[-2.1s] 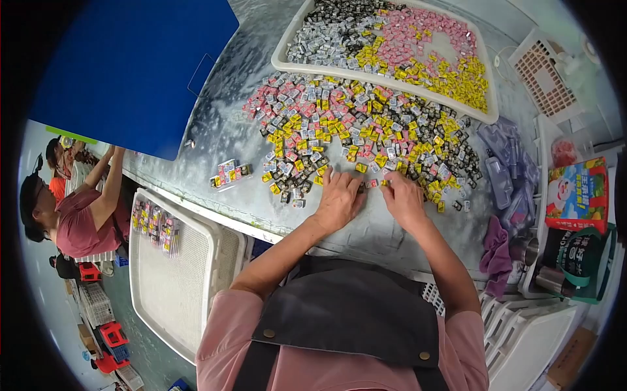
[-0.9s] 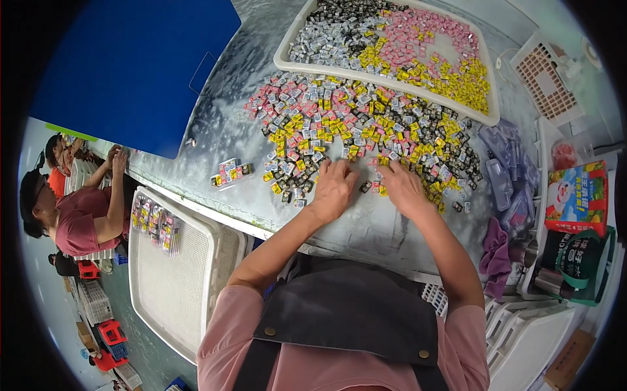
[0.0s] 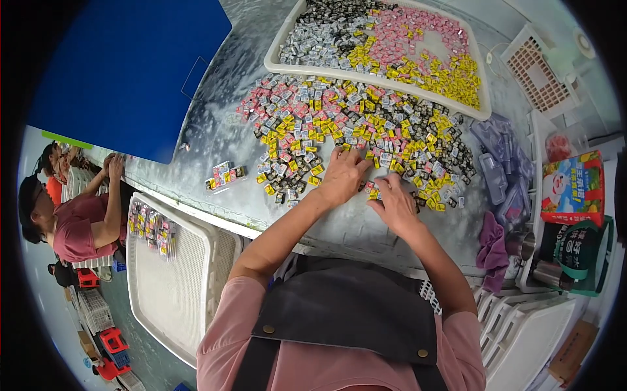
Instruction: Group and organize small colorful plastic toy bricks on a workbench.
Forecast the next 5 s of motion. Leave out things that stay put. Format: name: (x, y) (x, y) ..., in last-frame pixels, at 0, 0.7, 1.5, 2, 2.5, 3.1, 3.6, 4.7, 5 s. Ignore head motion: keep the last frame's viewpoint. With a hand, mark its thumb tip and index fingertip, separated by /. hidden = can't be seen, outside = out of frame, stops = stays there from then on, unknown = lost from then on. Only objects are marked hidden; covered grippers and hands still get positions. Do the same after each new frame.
long row of colorful bricks: (370, 189) (367, 186) (373, 187) (375, 189) (374, 188) (374, 188) (375, 186) (387, 184) (390, 186)
left hand: (361, 175)/(370, 163) (346, 183)/(348, 173) (356, 192)/(360, 176) (356, 193)/(361, 181) (355, 193)/(359, 180) (352, 195)/(356, 176) (353, 192)/(355, 181) (386, 189)/(389, 175) (389, 195)/(397, 176)
right hand: (372, 201)/(377, 181) (367, 195)/(370, 181) (389, 188)/(395, 183) (388, 196)/(393, 186) (392, 208)/(399, 195) (397, 201)/(403, 193) (390, 200)/(395, 182) (396, 201)/(398, 193) (398, 195)/(405, 186)

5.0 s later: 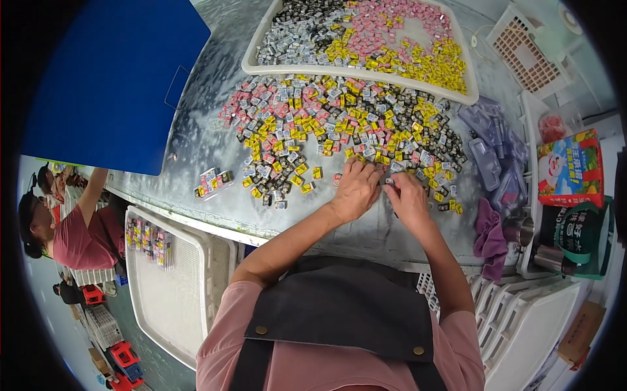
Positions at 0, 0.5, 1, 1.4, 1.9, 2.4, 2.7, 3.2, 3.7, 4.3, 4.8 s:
long row of colorful bricks: (378, 180) (361, 182) (364, 181) (362, 182) (362, 182) (361, 180) (361, 180) (362, 178) (360, 177) (360, 179) (360, 214)
clear plastic blister tray: (359, 225) (359, 225) (359, 225) (359, 225) (359, 225) (359, 224) (360, 209) stops
left hand: (378, 189)/(384, 169) (338, 194)/(338, 167) (340, 188)/(344, 168) (347, 189)/(354, 174) (349, 189)/(357, 173) (338, 228)/(336, 219) (336, 207)/(334, 198) (347, 187)/(352, 172) (350, 188)/(357, 170) (351, 185)/(356, 171) (353, 222)/(355, 207)
right hand: (387, 189)/(394, 178) (392, 199)/(396, 181) (380, 190)/(384, 175) (372, 193)/(370, 178) (372, 192)/(367, 174) (381, 232)/(387, 226) (385, 202)/(391, 196) (374, 191)/(374, 175) (372, 188)/(371, 173) (370, 187)/(367, 172) (371, 222)/(369, 209)

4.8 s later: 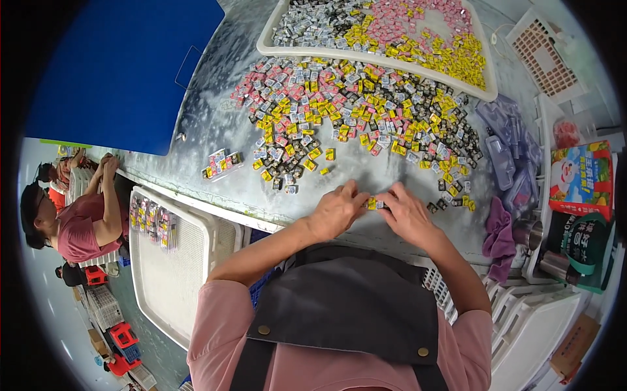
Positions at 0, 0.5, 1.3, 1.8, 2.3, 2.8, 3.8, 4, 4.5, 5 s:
short row of colorful bricks: hidden hidden hidden hidden hidden (356, 154) (351, 149) (353, 159) (375, 199) (376, 197)
left hand: (364, 211)/(367, 196) (350, 217)/(356, 195) (346, 224)/(359, 208) (348, 225)/(360, 207) (329, 158)/(332, 145) (348, 163)/(349, 149) (348, 155)/(344, 146) (352, 169)/(350, 157) (369, 206)/(371, 193) (364, 205)/(368, 197)
right hand: (382, 212)/(381, 199) (388, 218)/(389, 201) (374, 225)/(371, 204) (369, 238)/(368, 205) (363, 150)/(358, 131) (367, 168)/(362, 150) (384, 169)/(382, 152) (390, 192)/(391, 178) (384, 204)/(384, 195) (383, 213)/(383, 203)

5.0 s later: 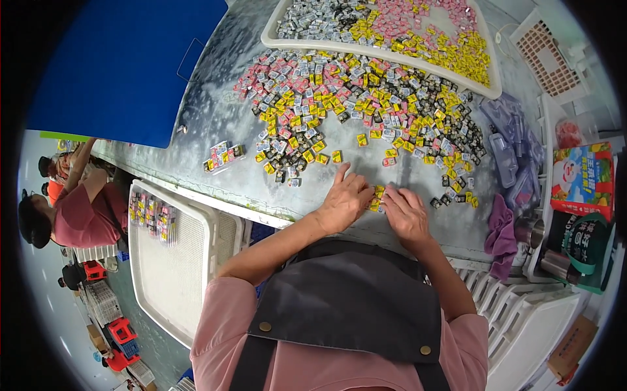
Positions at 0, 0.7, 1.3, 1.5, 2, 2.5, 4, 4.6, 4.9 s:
long row of colorful bricks: (375, 205) (375, 205) (360, 202) (360, 201) (362, 203) (378, 206) (229, 159) (222, 158) (222, 158)
short row of colorful bricks: (379, 192) (376, 194) hidden hidden hidden (380, 194) (226, 150) (219, 150) (219, 150)
clear plastic blister tray: (376, 203) (376, 203) hidden hidden hidden (378, 205) (229, 158) (222, 158) (222, 158)
left hand: (367, 200)/(371, 192) (366, 201)/(370, 194) (344, 219)/(356, 202) (345, 219)/(356, 202) (349, 219)/(356, 199) (362, 222)/(374, 196) (212, 166)/(215, 167) (199, 173)/(196, 167) (232, 171)/(234, 165)
right hand: (386, 208)/(386, 197) (384, 193)/(385, 188) (367, 233)/(367, 195) (367, 233)/(367, 195) (368, 228)/(371, 188) (386, 228)/(395, 196) (256, 141)/(260, 138) (339, 150)/(341, 145) (489, 165)/(495, 157)

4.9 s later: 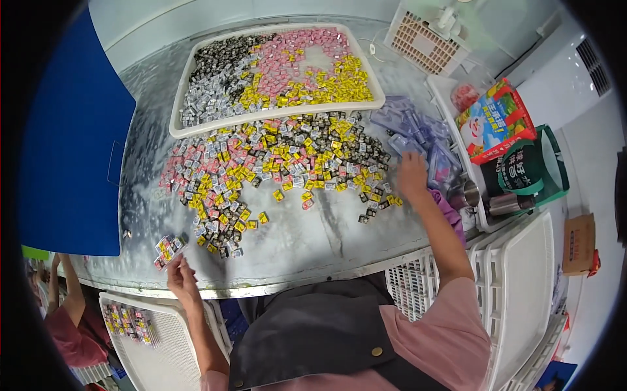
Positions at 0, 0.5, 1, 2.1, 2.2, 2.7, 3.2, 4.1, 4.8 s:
clear plastic blister tray: (404, 146) (401, 149) (401, 150) (402, 150) (402, 150) (399, 149) (327, 233) (307, 242) (307, 242)
left hand: (182, 260)/(182, 255) (228, 258)/(228, 253) (239, 259)/(239, 256) (246, 260)/(247, 258) (247, 259)/(248, 258) (244, 260)/(245, 258) (252, 256)/(250, 252) (267, 204)/(258, 190) (292, 200)/(287, 178)
right hand: (399, 164)/(401, 156) (404, 167)/(406, 158) (405, 168)/(406, 159) (407, 166)/(408, 158) (408, 166)/(408, 158) (406, 158)/(404, 156) (343, 236)/(334, 230) (292, 203)/(290, 191) (310, 192)/(310, 182)

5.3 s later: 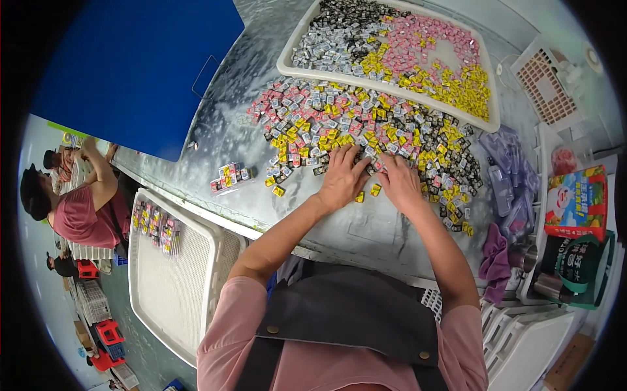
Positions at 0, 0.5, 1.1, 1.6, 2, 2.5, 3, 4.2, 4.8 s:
small group of black, grey and pink bricks: (375, 168) (377, 176) (380, 176) (376, 173) (378, 174) (380, 183) (375, 183) stops
left hand: (366, 177)/(369, 159) (360, 183)/(366, 171) (368, 182)/(368, 171) (365, 181)/(364, 171) (371, 173)/(369, 161) (370, 190)/(370, 177) (351, 195)/(353, 182) (364, 185)/(370, 173) (354, 191)/(354, 185)
right hand: (380, 176)/(385, 159) (379, 184)/(385, 172) (385, 181)/(391, 171) (378, 175)/(385, 167) (381, 181)/(383, 172) (391, 188)/(387, 176) (383, 190)/(378, 174) (386, 192)/(383, 174) (385, 190)/(384, 177)

